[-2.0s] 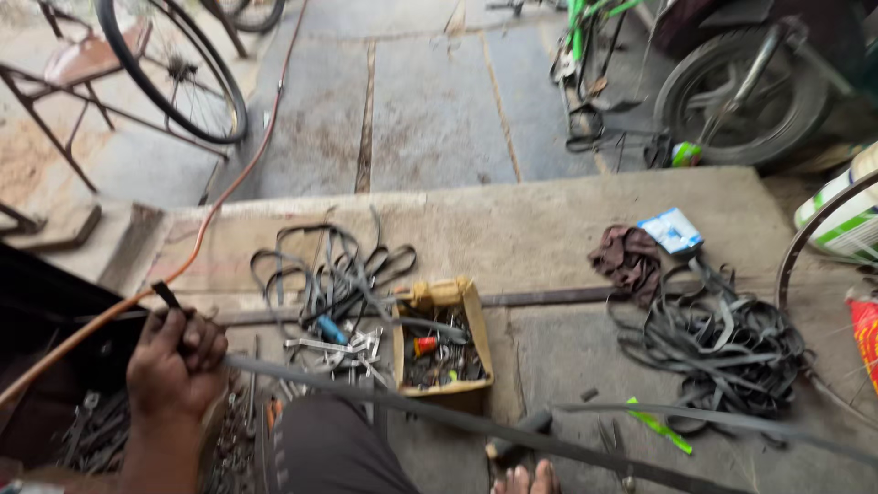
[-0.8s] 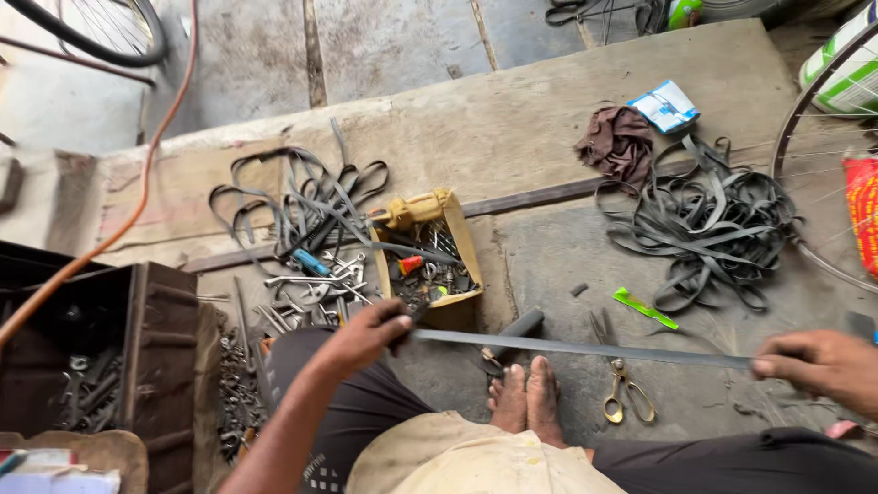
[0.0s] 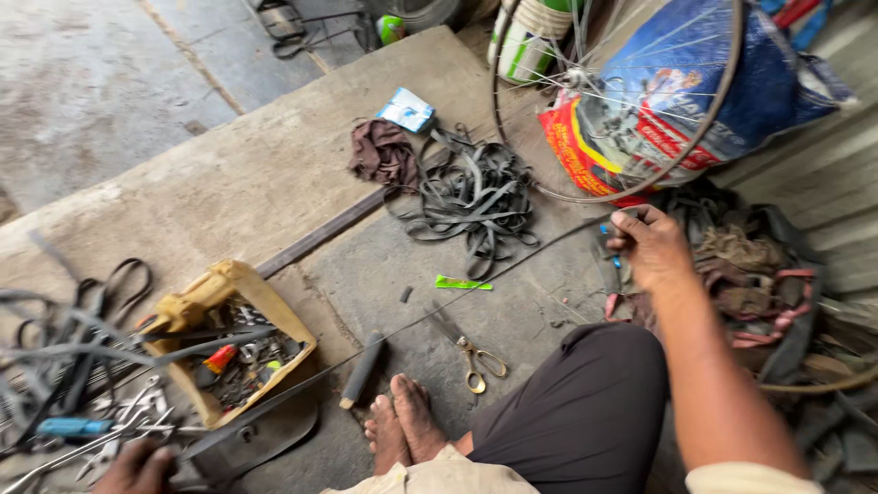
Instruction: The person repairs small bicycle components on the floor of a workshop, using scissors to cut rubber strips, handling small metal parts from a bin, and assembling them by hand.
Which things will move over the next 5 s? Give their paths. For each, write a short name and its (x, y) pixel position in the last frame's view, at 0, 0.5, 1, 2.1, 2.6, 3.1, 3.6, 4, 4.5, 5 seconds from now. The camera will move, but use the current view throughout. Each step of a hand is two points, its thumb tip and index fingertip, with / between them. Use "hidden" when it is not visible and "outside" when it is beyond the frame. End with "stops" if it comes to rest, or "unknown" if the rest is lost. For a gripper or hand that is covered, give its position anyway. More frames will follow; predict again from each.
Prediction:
long black rubber strip: (405, 327) (396, 332) (392, 336) (388, 323) (400, 298) (313, 408) (366, 375) (365, 380) (282, 427) (282, 423)
left hand: (168, 442)/(166, 444) (384, 352)/(384, 357) (383, 346)/(386, 362) (119, 426)/(77, 429) (141, 434)/(128, 427) (292, 425)/(285, 378) (365, 392)/(382, 399) (365, 396)/(383, 403) (368, 399)/(385, 407) (366, 403)/(382, 411)
right hand: (610, 225)/(614, 223) (411, 312)/(404, 308) (405, 319)/(393, 323) (434, 359)/(420, 379) (410, 371)/(399, 377) (382, 396)/(376, 388) (376, 359)/(362, 344) (375, 361)/(361, 357) (365, 385)/(356, 354) (361, 370)/(348, 353)

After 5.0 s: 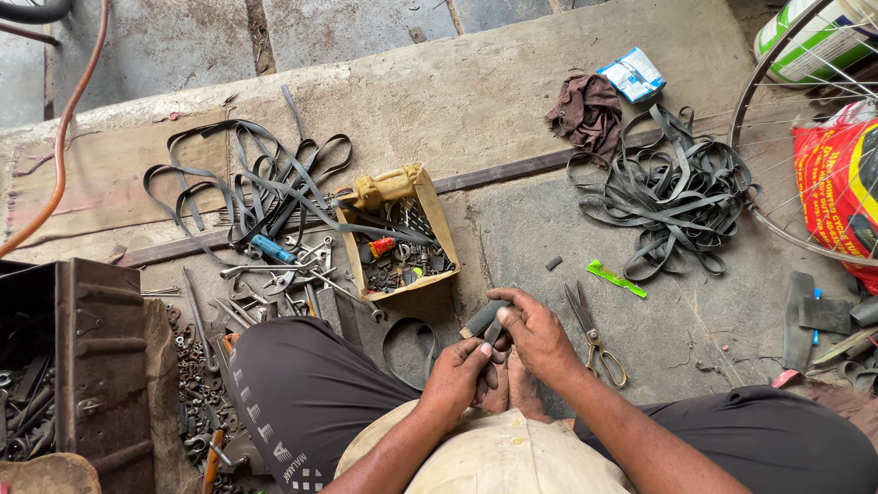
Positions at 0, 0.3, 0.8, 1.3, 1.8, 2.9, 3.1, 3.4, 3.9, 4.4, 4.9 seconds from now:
long black rubber strip: (412, 329) (410, 330) (420, 328) (404, 325) (427, 318) (421, 325) (427, 329) (429, 327) (421, 330) (421, 327) (416, 323)
grey sandpaper-wrapped wooden block: (484, 317) (484, 317) (484, 317) (515, 298) (591, 300) (544, 352) (553, 320) (559, 365) (547, 339) (561, 292) (572, 292)
left hand: (487, 347)/(498, 361) (484, 352)/(496, 364) (423, 344)/(436, 347) (445, 343)/(449, 340) (498, 341)/(507, 318) (493, 326)/(497, 320) (514, 336)/(520, 329) (511, 325)/(516, 318) (508, 332)/(511, 327) (516, 340)/(521, 331) (507, 337)/(517, 322)
right hand: (498, 317)/(488, 295) (481, 337)/(478, 304) (498, 301)/(483, 283) (522, 318)/(520, 281) (577, 294)/(570, 279) (512, 349)/(544, 280) (525, 301)/(551, 256) (535, 343)/(557, 283) (521, 313)/(547, 262) (531, 279)/(563, 240) (540, 283)/(569, 242)

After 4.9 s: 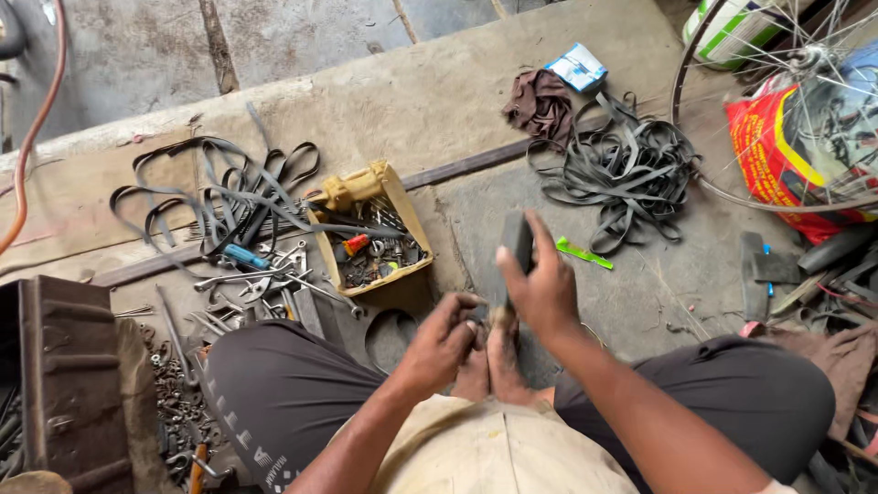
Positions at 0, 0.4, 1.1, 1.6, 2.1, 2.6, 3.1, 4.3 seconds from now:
long black rubber strip: (384, 320) (389, 319) (453, 393) (416, 322) (456, 355) (396, 324) stops
grey sandpaper-wrapped wooden block: (512, 265) (524, 252) (552, 233) (563, 234) (547, 282) (512, 302) (505, 300) (513, 297)
left hand: (471, 326)/(480, 311) (473, 300)/(477, 286) (524, 285)/(525, 282) (512, 306)/(520, 296) (476, 312)/(481, 292) (478, 321)/(480, 301) (483, 319)/(488, 321) (482, 315)/(488, 310)
right hand: (495, 270)/(520, 231) (505, 251)/(533, 206) (540, 226)/(575, 177) (549, 234)/(580, 199) (536, 270)/(555, 238) (494, 302)/(502, 283) (491, 305)/(498, 278) (498, 295)/(510, 274)

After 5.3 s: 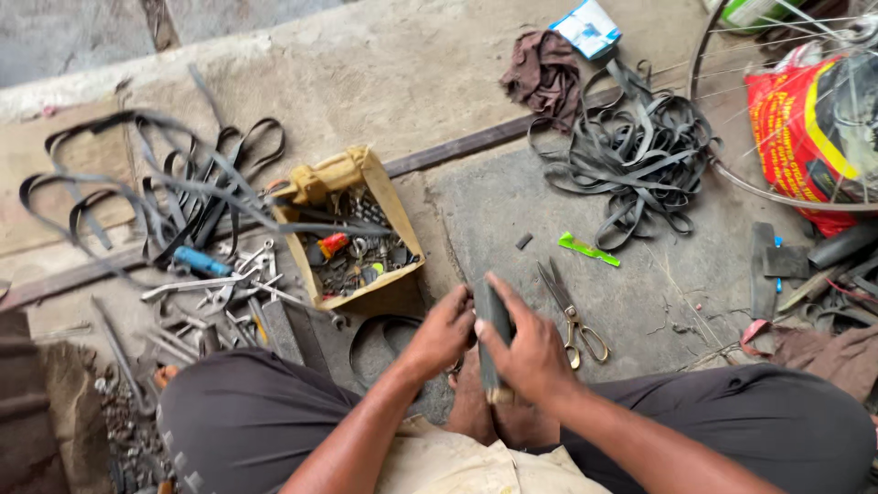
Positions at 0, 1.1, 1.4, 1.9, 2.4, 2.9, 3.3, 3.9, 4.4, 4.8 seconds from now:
long black rubber strip: (377, 325) (382, 317) (383, 321) (382, 319) (380, 321) (431, 325) (423, 343) (385, 326) (381, 320) (368, 326)
grey sandpaper-wrapped wooden block: (492, 336) (516, 299) (537, 259) (512, 313) (498, 345) (527, 317) hidden hidden hidden (497, 335)
left hand: (477, 308)/(485, 298) (476, 306)/(485, 291) (485, 314)/(492, 298) (480, 306)/(485, 295) (480, 312)/(485, 299) (397, 267)/(402, 255) (438, 300)/(442, 297) (457, 302)/(461, 304) (474, 297)/(476, 298) (454, 298)/(456, 298)
right hand: (488, 304)/(500, 260) (515, 270)/(539, 232) (526, 249)/(551, 218) (511, 286)/(536, 245) (496, 314)/(516, 266) (513, 302)/(518, 262) (491, 346)/(488, 342) (488, 344)/(481, 324) (503, 365)/(479, 358) (492, 270)/(498, 254)

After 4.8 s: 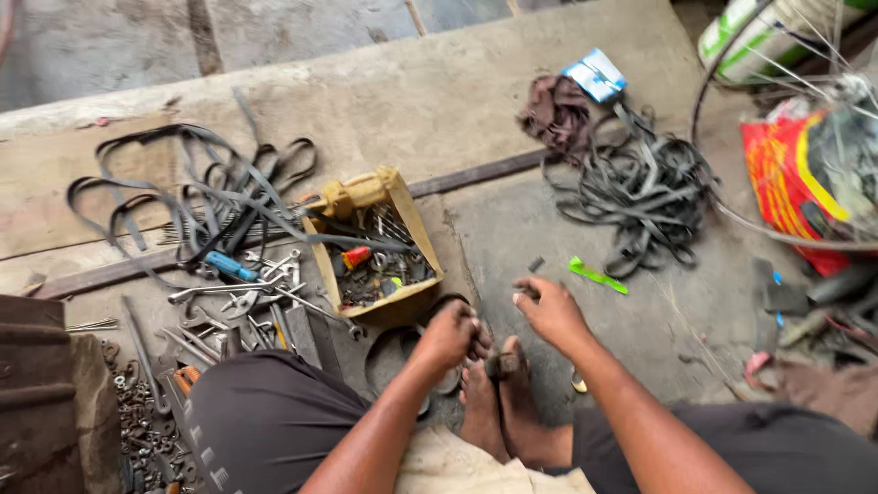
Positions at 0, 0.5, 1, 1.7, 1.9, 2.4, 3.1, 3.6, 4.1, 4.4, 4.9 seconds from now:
long black rubber strip: (391, 340) (397, 348) (396, 337) (509, 305) (508, 318) (507, 325) (430, 355) (440, 340) stops
small orange glue tube: (355, 257) (355, 257) (346, 256) (521, 308) (522, 316) (523, 313) (543, 366) (576, 335) (541, 344) stops
left hand: (477, 319)/(479, 319) (487, 315)/(491, 316) (494, 297)/(496, 296) (510, 308)/(511, 305) (508, 311)/(511, 309) (507, 309)/(514, 308) (528, 350)/(533, 351) (514, 365)/(511, 371) stops
right hand: (516, 294)/(521, 280) (387, 288)/(372, 271) (361, 263)/(361, 254) (534, 300)/(536, 287) (537, 311)/(536, 293) (543, 319)/(541, 296) (543, 356)/(524, 338) (586, 327)/(581, 329) (547, 343)/(551, 338) stops

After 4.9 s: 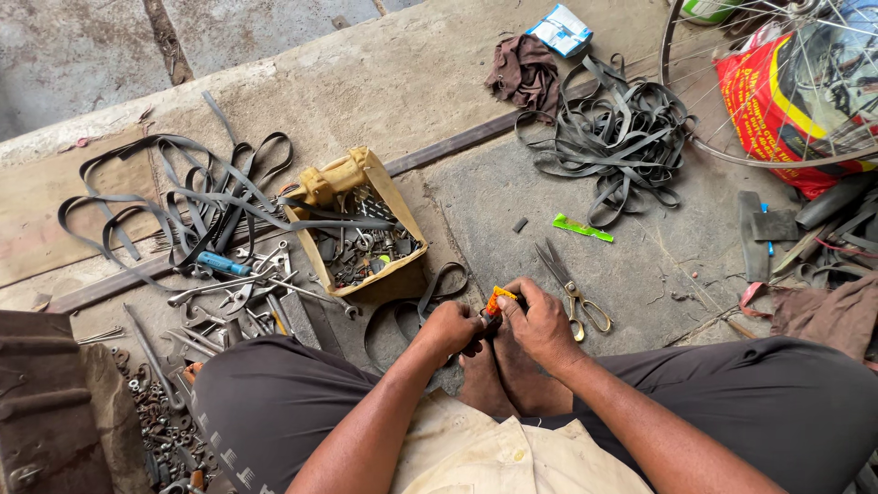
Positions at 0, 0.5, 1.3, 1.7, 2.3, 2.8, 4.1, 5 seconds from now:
long black rubber strip: (412, 310) (412, 308) (409, 312) (396, 328) (382, 324) (381, 324) (367, 327) (406, 307)
small orange glue tube: (498, 299) (507, 293) (521, 281) (488, 310) (465, 266) (468, 270) (446, 261) (370, 237)
left hand: (486, 321)/(481, 333) (481, 324)/(480, 332) (481, 323)/(479, 330) (475, 301)/(478, 300) (448, 266)/(451, 265) (455, 267)/(458, 266) (431, 275)/(434, 275) (478, 320)/(476, 329)
right hand: (501, 298)/(509, 295) (508, 291)/(515, 291) (523, 278)/(529, 281) (488, 290)/(487, 291) (496, 267)/(493, 263) (489, 277)/(489, 266) (463, 245)/(465, 239) (518, 333)/(501, 303)

